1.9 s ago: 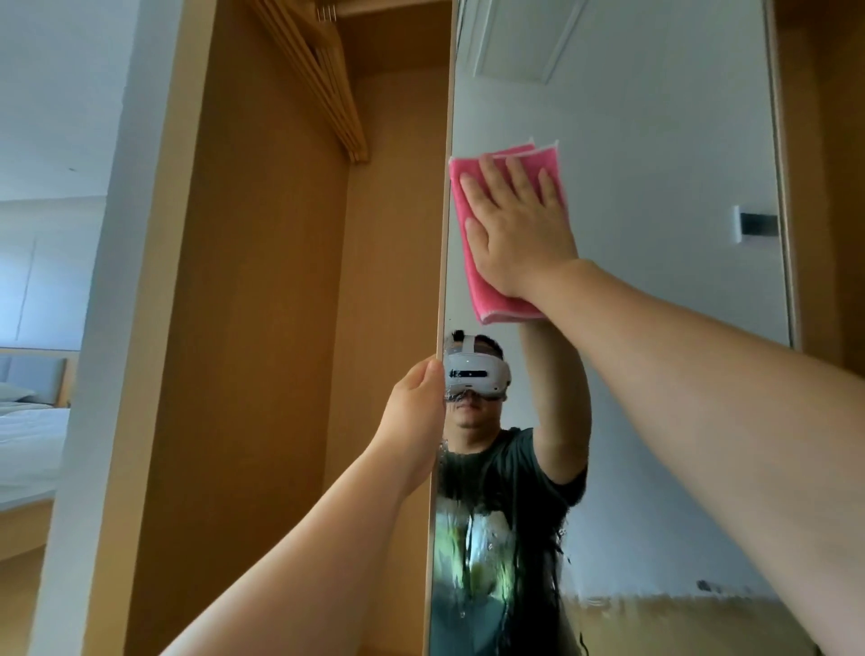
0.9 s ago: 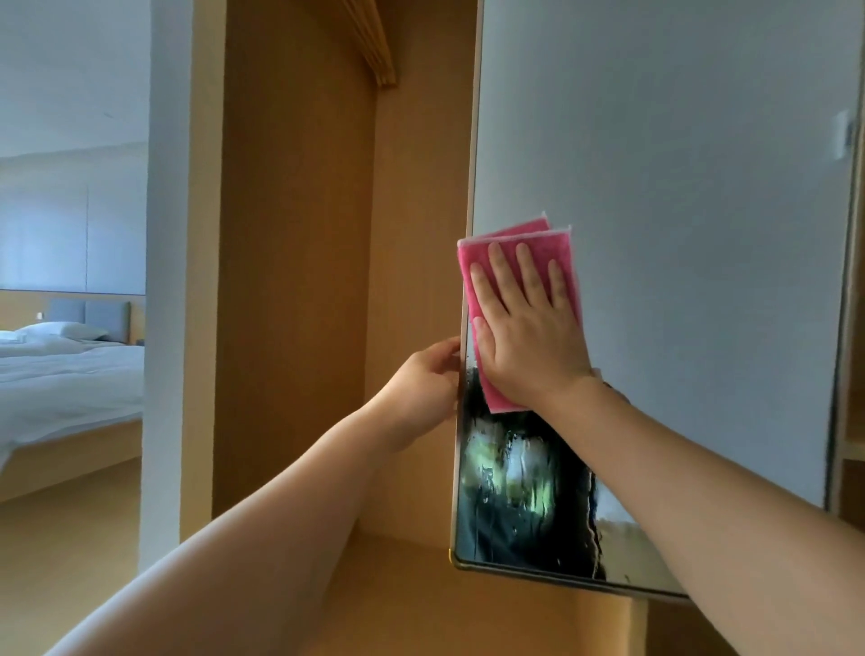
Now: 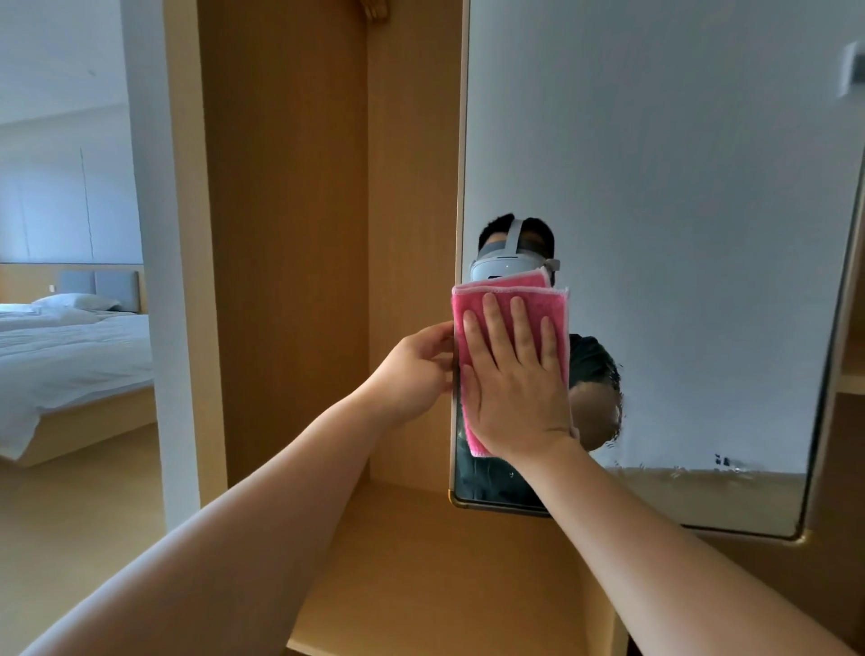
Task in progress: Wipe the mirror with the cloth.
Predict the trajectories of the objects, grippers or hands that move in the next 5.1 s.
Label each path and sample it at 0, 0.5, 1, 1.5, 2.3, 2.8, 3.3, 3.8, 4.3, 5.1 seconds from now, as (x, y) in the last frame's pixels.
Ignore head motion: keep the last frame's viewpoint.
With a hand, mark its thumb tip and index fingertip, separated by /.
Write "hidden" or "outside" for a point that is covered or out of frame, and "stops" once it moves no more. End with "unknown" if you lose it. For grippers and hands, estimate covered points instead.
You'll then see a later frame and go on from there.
pink cloth: (511, 360) (506, 392) (562, 400) (571, 376) (690, 389) (775, 406) (762, 458) (720, 458) (660, 458) (561, 450)
left hand: (449, 383)/(474, 326) (453, 382)/(475, 331) (453, 354)/(482, 338) (451, 344)/(479, 354) (452, 344)/(470, 347) (455, 343)/(475, 347) (455, 400)/(479, 397) (455, 403)/(476, 403) (451, 404)/(468, 403) (451, 404)/(466, 404)
right hand: (463, 363)/(474, 306) (465, 397)/(471, 340) (529, 404)/(530, 348) (537, 382)/(530, 325) (648, 382)/(660, 327) (726, 393)/(751, 337) (710, 448)/(739, 396) (669, 448)/(704, 398) (612, 449)/(643, 398) (512, 448)/(537, 397)

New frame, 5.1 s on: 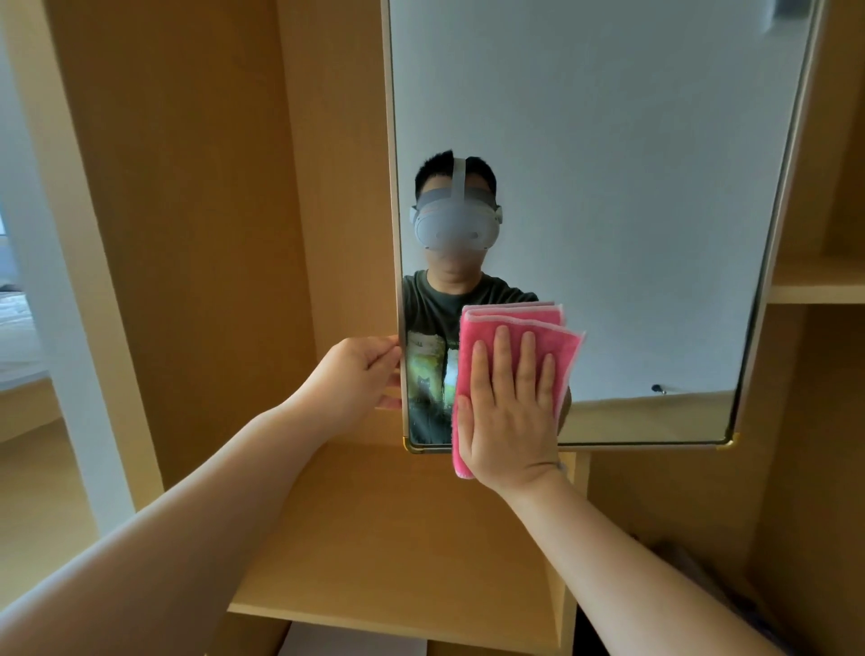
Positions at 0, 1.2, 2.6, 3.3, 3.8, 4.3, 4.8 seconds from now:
pink cloth: (515, 384) (438, 467) outside outside outside outside outside
left hand: (398, 349)/(415, 347) (396, 361)/(409, 327) outside outside outside outside outside
right hand: (465, 387)/(488, 333) (411, 473)/(415, 462) unknown

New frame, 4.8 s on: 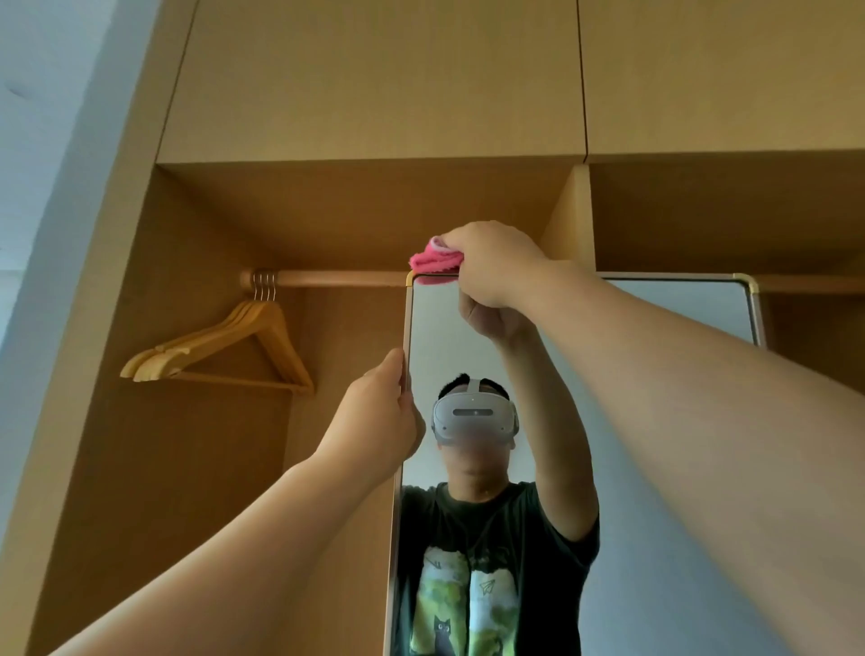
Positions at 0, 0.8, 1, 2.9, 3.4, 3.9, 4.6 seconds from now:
pink cloth: (437, 258) (497, 270) (515, 271) (769, 275) (792, 350) (803, 418) (831, 522)
left hand: (404, 384)/(411, 377) (392, 384)/(403, 355) unknown
right hand: (471, 257)/(439, 240) (522, 276)/(495, 258) (546, 275)/(515, 260) (772, 323)/(787, 263) (786, 392)/(782, 351) (808, 464)/(799, 418) (803, 562)/(812, 491)

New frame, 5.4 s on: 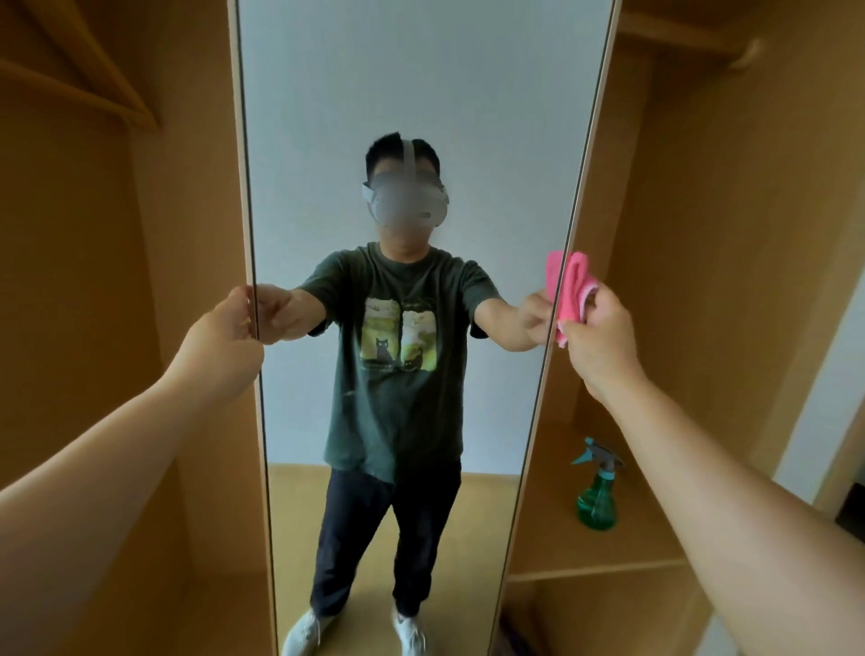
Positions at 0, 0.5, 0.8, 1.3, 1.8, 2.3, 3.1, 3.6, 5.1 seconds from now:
pink cloth: (574, 293) (565, 339) (559, 370) (548, 414) (538, 460) (534, 492) (522, 554) (516, 597) (502, 612)
left hand: (261, 341)/(274, 303) (246, 396)/(279, 350) (247, 427)/(274, 371) (244, 483)/(279, 437) (255, 539)/(280, 490) (247, 568)/(273, 510) (259, 618)/(277, 551) (247, 646)/(269, 568) (312, 642)/(334, 634)
right hand: (561, 309)/(560, 283) (550, 359)/(556, 328) (545, 383)/(544, 366) (538, 428)/(531, 420) (533, 477)/(522, 471) (525, 515)/(517, 504) (517, 569)/(510, 567) (510, 621)/(503, 612) (507, 637)/(498, 591)

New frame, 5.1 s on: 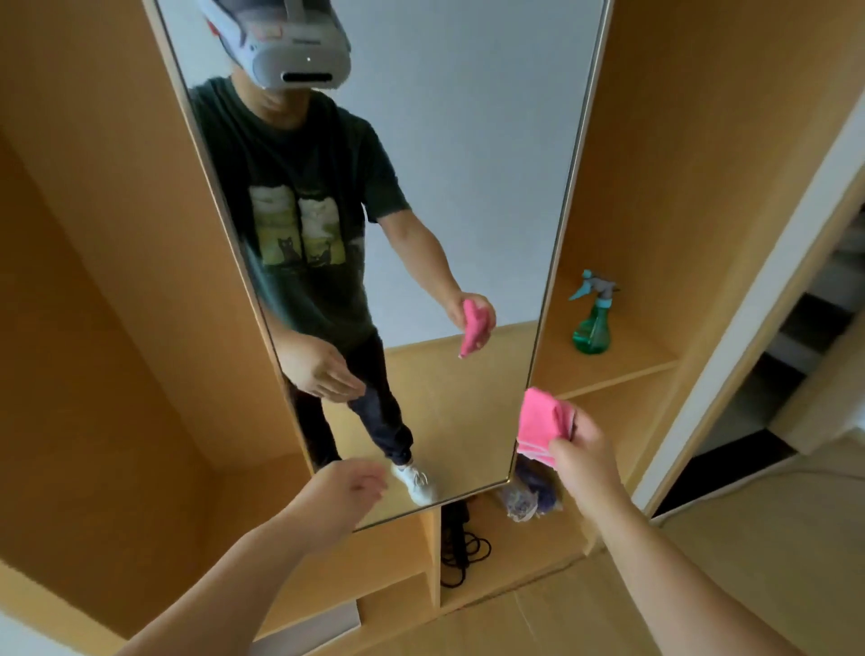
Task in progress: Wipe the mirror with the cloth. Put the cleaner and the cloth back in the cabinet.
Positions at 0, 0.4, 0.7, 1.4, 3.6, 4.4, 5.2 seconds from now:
pink cloth: (545, 425) (439, 272) (305, 172) outside outside outside (148, 64)
left hand: (371, 487)/(389, 477) (409, 298)/(406, 274) (300, 178)/(298, 195) unknown
right hand: (552, 443)/(540, 409) (458, 301)/(426, 256) (344, 222)/(277, 146) outside outside (560, 38)/(565, 47) (548, 144)/(552, 146)

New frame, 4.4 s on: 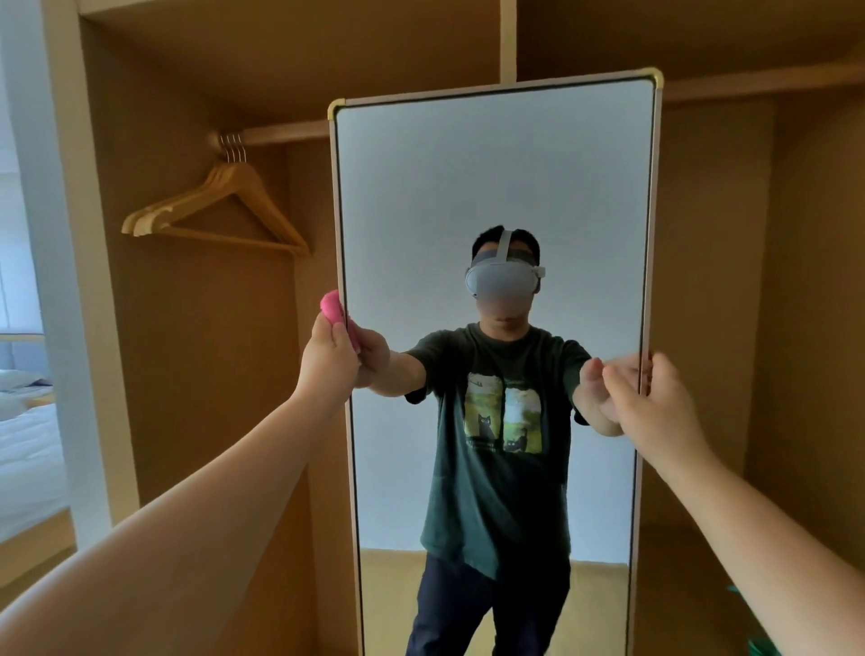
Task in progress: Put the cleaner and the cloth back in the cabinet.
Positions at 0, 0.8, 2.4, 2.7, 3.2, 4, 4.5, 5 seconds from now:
pink cloth: (333, 310) (336, 376) (345, 508) (346, 532) (348, 571) (352, 651) outside outside
left hand: (340, 322)/(344, 317) (345, 387)/(349, 382) (355, 518)/(351, 492) (357, 543)/(342, 508) (357, 587)/(342, 546) outside/(342, 627) outside outside
right hand: (603, 363)/(628, 358) (603, 436)/(627, 430) (592, 579)/(618, 548) (591, 599)/(609, 558) (587, 636)/(611, 593) outside outside outside

